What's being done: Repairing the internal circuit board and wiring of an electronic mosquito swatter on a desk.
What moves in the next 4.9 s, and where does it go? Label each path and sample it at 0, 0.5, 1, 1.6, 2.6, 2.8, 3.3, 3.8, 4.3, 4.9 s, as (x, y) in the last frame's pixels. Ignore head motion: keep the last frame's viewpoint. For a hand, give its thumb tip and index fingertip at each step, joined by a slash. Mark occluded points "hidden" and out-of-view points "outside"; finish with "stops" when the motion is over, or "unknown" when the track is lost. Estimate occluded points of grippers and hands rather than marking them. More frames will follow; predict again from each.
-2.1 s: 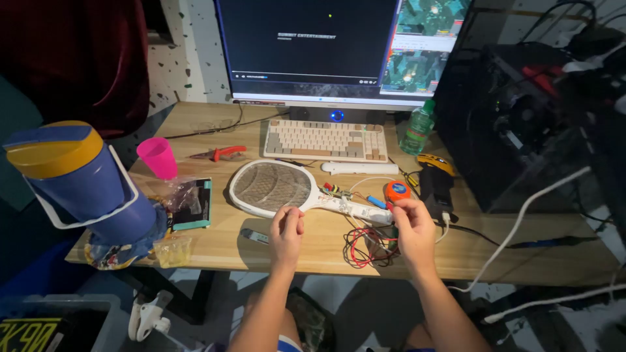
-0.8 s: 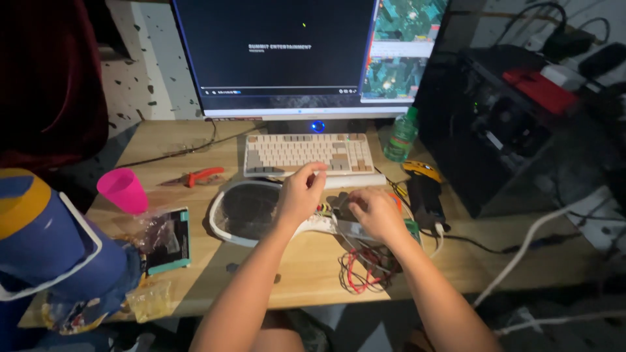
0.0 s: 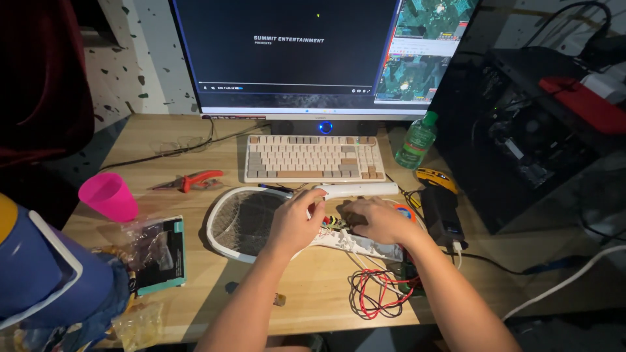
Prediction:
white electric mosquito swatter: (264, 225) (264, 225) (264, 224) (261, 253) stops
small circuit board with green LED: (335, 223) (336, 224) (341, 230) hidden (328, 243) stops
black and teal cardboard box: (159, 255) (159, 255) (159, 255) (159, 255) (159, 255) (159, 255) (159, 255) (161, 241) (153, 269) (171, 262)
clear plastic bag: (145, 244) (145, 244) (145, 244) (145, 244) (131, 245) (157, 215) (188, 202) (178, 214) (173, 213) (168, 226)
yellowish plastic bag: (139, 326) (139, 326) (139, 326) (139, 326) (139, 309) (132, 302) (183, 227) (184, 229) (185, 231) hidden
left hand: (323, 205)/(323, 194) (325, 208)/(326, 195) (328, 224)/(337, 207) (267, 185)/(267, 171) (148, 320)/(135, 306) (145, 316)/(132, 302) (182, 223)/(163, 216) (194, 265)/(133, 240) (160, 300)/(93, 276) (159, 305)/(103, 281)
right hand: (356, 231)/(345, 210) (354, 234)/(345, 217) (357, 245)/(352, 226) (324, 231)/(315, 221) (143, 243)/(140, 217) (177, 213)/(170, 201) (201, 200)/(206, 184) (191, 236)/(175, 216) (188, 217)/(185, 208) (181, 235)/(182, 223)

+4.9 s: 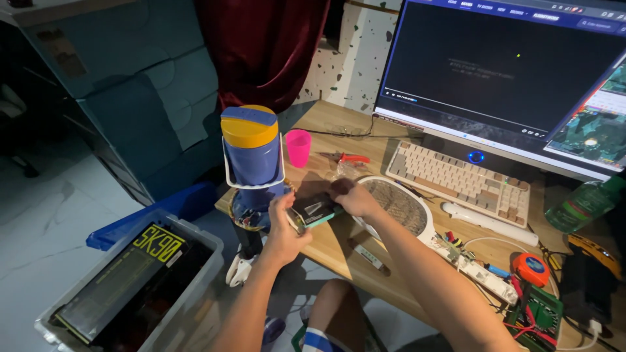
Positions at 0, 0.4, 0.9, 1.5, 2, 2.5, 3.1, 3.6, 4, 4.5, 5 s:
black and teal cardboard box: (316, 209) (325, 203) (323, 209) (327, 217) (330, 216) (329, 208) (299, 211) (307, 209) (299, 217) stops
thin metal tweezers: hidden hidden hidden hidden hidden hidden (391, 214) (392, 236) (438, 244) (530, 289) hidden
left hand: (307, 230)/(290, 194) (320, 228)/(299, 199) (298, 205)/(294, 196) (311, 200)/(316, 192) (313, 199)/(317, 191) (309, 198)/(308, 188) (288, 214)/(270, 201) (313, 229)/(295, 201) (432, 251)/(432, 244) (507, 280)/(501, 268) (473, 229)/(482, 219)
right hand: (330, 193)/(332, 186) (343, 188)/(344, 180) (356, 204)/(359, 194) (345, 230)/(348, 219) (355, 214)/(356, 206) (361, 201)/(364, 197) (410, 213)/(405, 215) (415, 236)/(410, 237) (470, 244)/(452, 236) (555, 281)/(551, 272) (621, 345)/(619, 312)

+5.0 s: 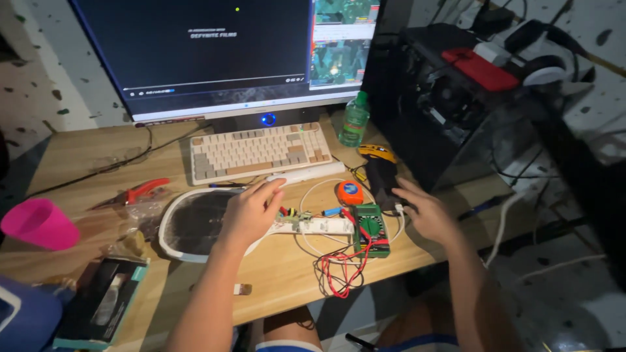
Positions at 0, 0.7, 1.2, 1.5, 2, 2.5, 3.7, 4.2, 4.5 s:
left hand: (281, 195)/(282, 181) (282, 195)/(283, 182) (279, 203)/(285, 185) (280, 209)/(284, 184) (281, 207)/(282, 182) (278, 214)/(284, 186) (302, 227)/(300, 180) stops
right hand: (404, 209)/(394, 188) (401, 212)/(394, 193) (383, 201)/(376, 184) (325, 217)/(309, 201) (323, 218)/(301, 199) (312, 221)/(305, 204) (312, 226)/(306, 206) (314, 225)/(309, 207) (377, 193)/(363, 176)

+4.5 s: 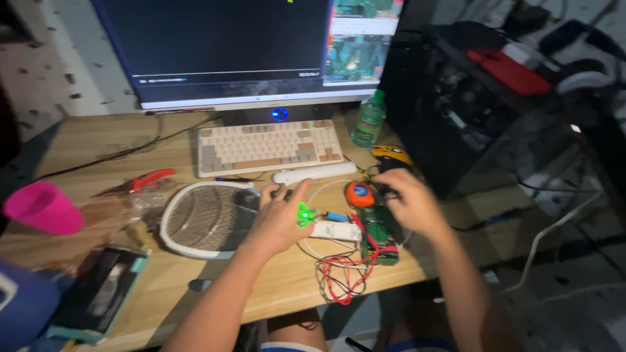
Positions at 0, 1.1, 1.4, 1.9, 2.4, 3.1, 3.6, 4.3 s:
left hand: (312, 227)/(308, 179) (312, 224)/(306, 178) (311, 225)/(305, 178) (310, 223)/(304, 178) (312, 224)/(306, 177) (314, 224)/(313, 186) (397, 181)/(395, 157) (394, 176)/(391, 153)
right hand: (392, 198)/(377, 180) (416, 211)/(410, 197) (417, 218)/(408, 198) (412, 217)/(409, 195) (409, 223)/(405, 191) (405, 219)/(405, 191) (406, 216)/(416, 215) (409, 216)/(414, 219)

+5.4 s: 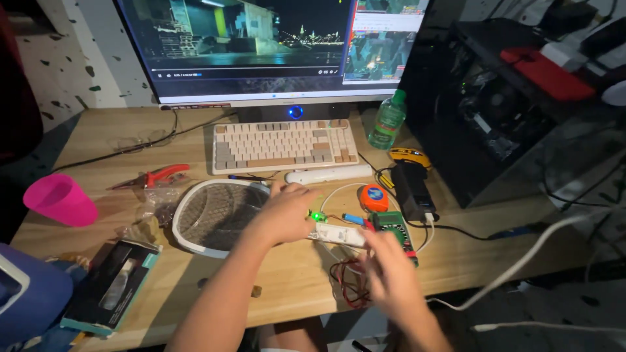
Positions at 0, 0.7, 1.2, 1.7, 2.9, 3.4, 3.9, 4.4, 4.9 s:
blue cylindrical battery: (354, 219) (354, 219) (354, 219) (354, 219) (352, 219) (350, 224) (352, 226) (352, 238) (352, 238)
left hand: (310, 223)/(318, 192) (309, 230)/(318, 187) (311, 225)/(318, 180) (310, 224)/(318, 178) (298, 206)/(310, 180) (303, 226)/(309, 189) (306, 223)/(309, 187) (305, 223)/(309, 192) (304, 223)/(308, 194)
right hand: (364, 257)/(361, 230) (361, 187)/(356, 176) (355, 190)/(350, 180) (371, 177)/(366, 182) (363, 228)/(342, 212) (359, 231)/(341, 223) (362, 234)/(344, 226) (368, 236)/(363, 230) (381, 261)/(404, 235)

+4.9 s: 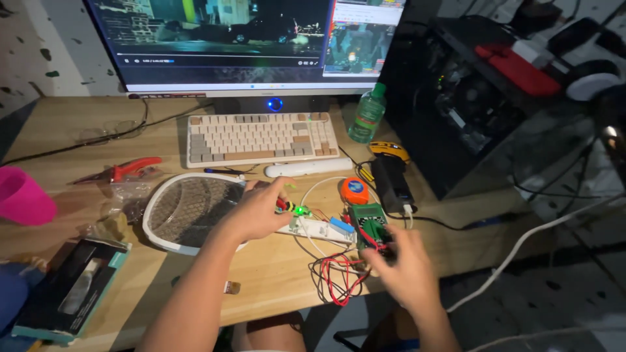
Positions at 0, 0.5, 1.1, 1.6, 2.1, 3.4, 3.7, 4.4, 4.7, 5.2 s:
blue cylindrical battery: (341, 226) (341, 226) (341, 226) (341, 226) (341, 226) (341, 226) (341, 226) (316, 234) (320, 231) (327, 225)
green multimeter with red and black leads: (370, 226) (374, 231) (388, 233) (393, 221) (422, 194) hidden hidden (504, 223) stops
left hand: (288, 216)/(292, 186) (288, 218)/(291, 185) (311, 201)/(312, 187) (380, 226)/(371, 190) (366, 232)/(371, 188) (470, 223)/(470, 210) (446, 227)/(456, 209) (275, 198)/(284, 181) (285, 216)/(291, 192) (288, 210)/(290, 199)
right hand: (366, 252)/(388, 225) (370, 250)/(388, 221) (376, 260)/(398, 241) (377, 247)/(399, 226) (412, 208)/(423, 201) (529, 252)/(529, 237) (466, 259)/(468, 242) (309, 238)/(313, 222) (311, 243)/(304, 228) (317, 191)/(316, 185)

